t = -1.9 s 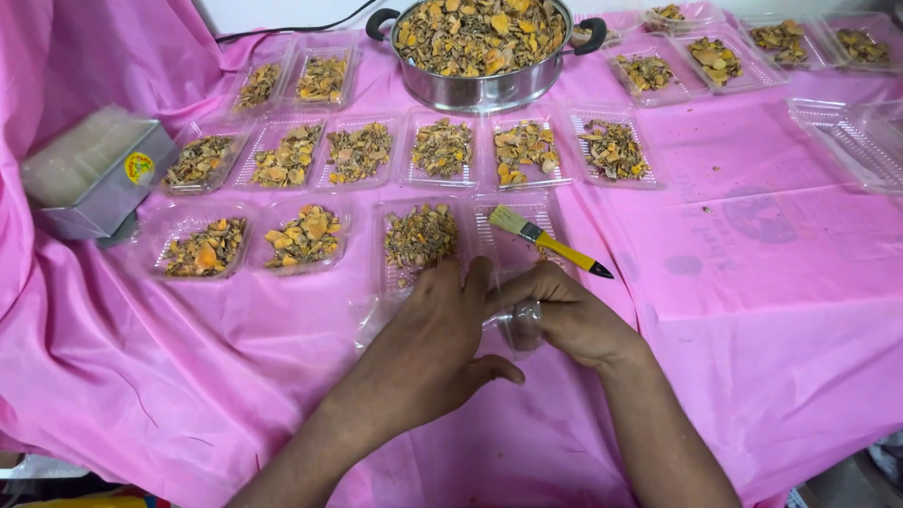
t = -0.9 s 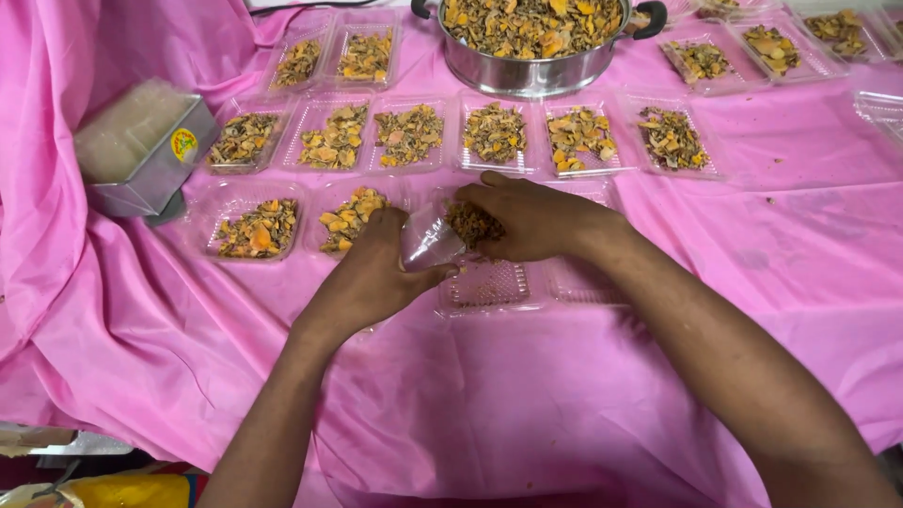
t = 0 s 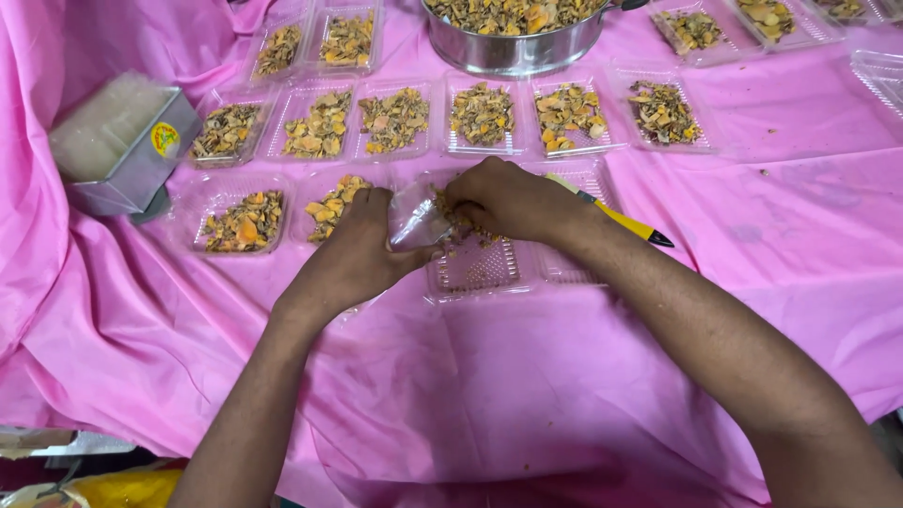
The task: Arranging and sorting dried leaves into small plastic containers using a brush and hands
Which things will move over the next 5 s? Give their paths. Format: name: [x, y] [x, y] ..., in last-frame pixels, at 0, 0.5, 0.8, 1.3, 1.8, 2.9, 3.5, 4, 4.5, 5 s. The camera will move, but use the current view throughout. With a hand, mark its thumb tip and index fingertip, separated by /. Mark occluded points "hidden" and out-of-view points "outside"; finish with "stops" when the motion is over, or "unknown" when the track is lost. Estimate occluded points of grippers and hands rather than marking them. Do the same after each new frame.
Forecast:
small clear plastic bag: [415, 222] [431, 210] [449, 202] [419, 217] [416, 220] [448, 206] [424, 189] [405, 220] stops
portion of dried brown and orange pieces: [463, 217] [489, 216] [489, 216] [475, 207] [461, 211] [479, 214] [474, 227] [453, 212] [450, 215] [447, 220]
left hand: [435, 259]/[394, 209] [457, 248]/[403, 197] [480, 237]/[425, 185] [442, 250]/[393, 194] [438, 256]/[388, 196] [475, 239]/[425, 185] [457, 217]/[411, 163] [428, 261]/[375, 196] stops
right hand: [462, 213]/[448, 215] [464, 181]/[453, 171] [451, 177]/[440, 171] [485, 233]/[465, 185] [480, 232]/[471, 198] [456, 193]/[435, 188] [452, 155]/[423, 167] [467, 211]/[437, 187] [445, 251]/[436, 194] [437, 247]/[432, 212]

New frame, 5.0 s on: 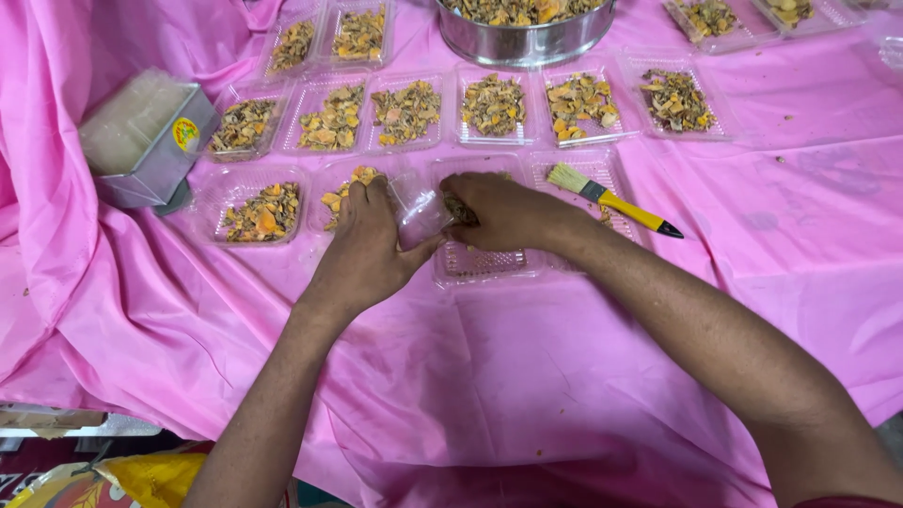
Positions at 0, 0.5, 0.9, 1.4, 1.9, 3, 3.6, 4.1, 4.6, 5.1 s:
small clear plastic bag: [418, 212] [417, 212] [421, 208] [450, 188] [455, 189] [432, 210] [428, 214] stops
portion of dried brown and orange pieces: [460, 209] [457, 210] [471, 193] [494, 202] [496, 200] [484, 211] [484, 211] [481, 210] [474, 199] [478, 205]
left hand: [445, 246]/[389, 188] [446, 248]/[390, 191] [443, 247]/[394, 193] [478, 222]/[426, 166] [478, 218]/[429, 171] [451, 244]/[411, 208] [446, 250]/[398, 189] [453, 247]/[412, 218] stops
right hand: [450, 235]/[445, 202] [458, 227]/[442, 201] [462, 213]/[440, 197] [461, 164]/[444, 143] [476, 167]/[454, 161] [493, 180]/[465, 154] [495, 188]/[463, 141] [457, 204]/[451, 143] [471, 215]/[463, 149] [468, 203]/[453, 153]

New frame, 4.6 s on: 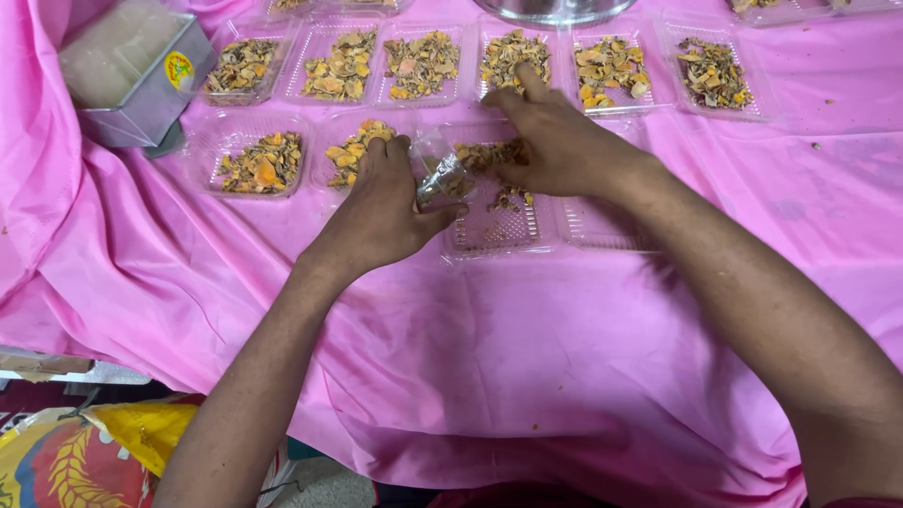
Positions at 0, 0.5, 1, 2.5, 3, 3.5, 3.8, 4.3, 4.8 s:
small clear plastic bag: [437, 172] [439, 175] [439, 177] [448, 175] [463, 165] [477, 141] [437, 161] stops
portion of dried brown and orange pieces: [492, 162] [496, 169] [496, 159] [493, 167] [496, 167] [480, 144] [440, 167] stops
left hand: [465, 212]/[421, 177] [464, 216]/[422, 173] [461, 212]/[416, 147] [471, 212]/[420, 142] [487, 200]/[441, 164] [499, 170]/[453, 110] [468, 191]/[413, 151] [458, 200]/[403, 133] [459, 200]/[406, 130]
right hand: [488, 179]/[486, 106] [486, 166]/[474, 110] [519, 179]/[489, 124] [528, 182]/[518, 177] [516, 149]/[503, 142] [498, 104]/[463, 97] [529, 176]/[487, 131] [506, 177]/[472, 132] [487, 171]/[466, 162]

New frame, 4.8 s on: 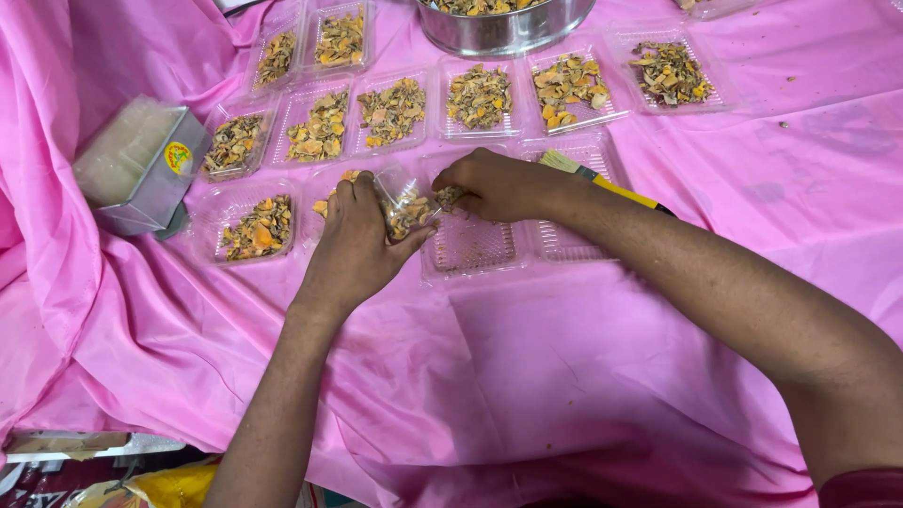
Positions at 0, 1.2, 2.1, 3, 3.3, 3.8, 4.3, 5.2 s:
small clear plastic bag: [404, 206] [388, 178] [393, 212] [391, 212] [390, 213] [392, 211] [387, 211] [393, 218]
portion of dried brown and orange pieces: [409, 214] [393, 186] [387, 233] stops
left hand: [432, 236]/[374, 180] [439, 192]/[356, 138] [429, 240]/[363, 204] [428, 240]/[363, 203] [427, 240]/[365, 204] [427, 242]/[367, 205] [423, 239]/[365, 203] [426, 247]/[368, 194]
right hand: [457, 204]/[437, 198] [415, 143]/[375, 150] [448, 219]/[439, 176] [459, 224]/[438, 200] [442, 222]/[442, 212] [435, 224]/[443, 221] [438, 189]/[435, 189] [473, 214]/[445, 186]

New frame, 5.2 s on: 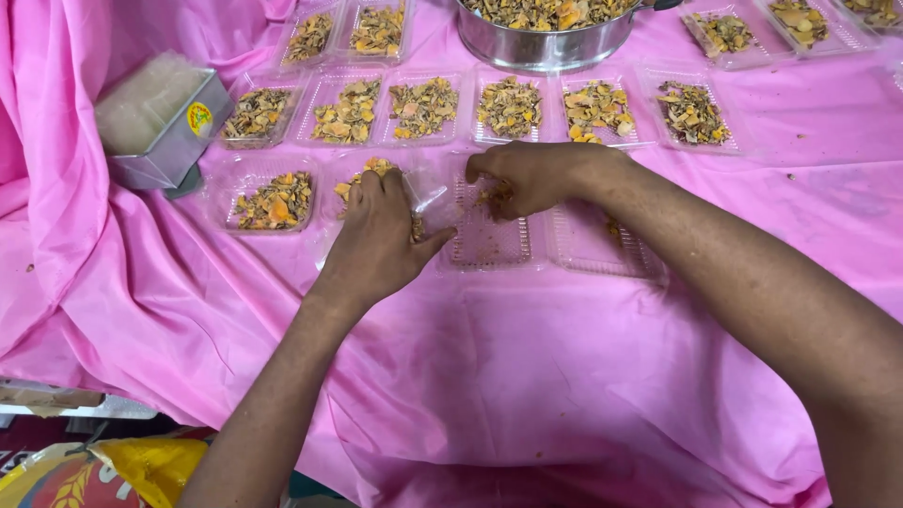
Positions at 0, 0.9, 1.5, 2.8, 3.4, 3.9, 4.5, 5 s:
left hand: [451, 242]/[402, 182] [453, 240]/[405, 186] [452, 240]/[400, 186] [450, 241]/[407, 193] [454, 241]/[411, 194] [456, 240]/[411, 196] [464, 231]/[412, 178] [454, 218]/[403, 185]
right hand: [501, 217]/[475, 185] [469, 207]/[462, 208] [491, 205]/[485, 200] [518, 210]/[481, 182] [519, 199]/[503, 198] [520, 182]/[514, 189] [497, 161]/[475, 150] [506, 170]/[481, 154]

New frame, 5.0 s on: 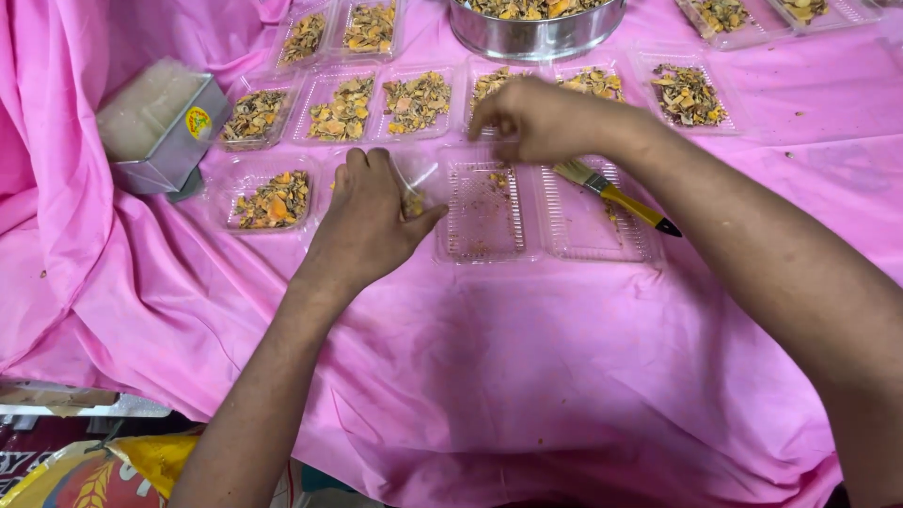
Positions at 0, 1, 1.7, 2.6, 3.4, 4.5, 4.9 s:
small clear plastic bag: [415, 190] [420, 204] [421, 186] [410, 202] [422, 196] [422, 202] [436, 205]
portion of dried brown and orange pieces: [413, 203] [420, 221] [422, 203] [412, 216] [421, 210] [421, 217] [437, 226]
left hand: [444, 207]/[392, 177] [447, 233]/[400, 198] [459, 210]/[401, 165] [437, 234]/[392, 194] [451, 226]/[402, 188] [448, 231]/[396, 191] [484, 230]/[417, 183]
right hand: [494, 158]/[469, 143] [499, 196]/[495, 193] [431, 153]/[409, 156] [491, 202]/[488, 199] [500, 162]/[477, 160] [483, 152]/[485, 141] [468, 211]/[434, 210]

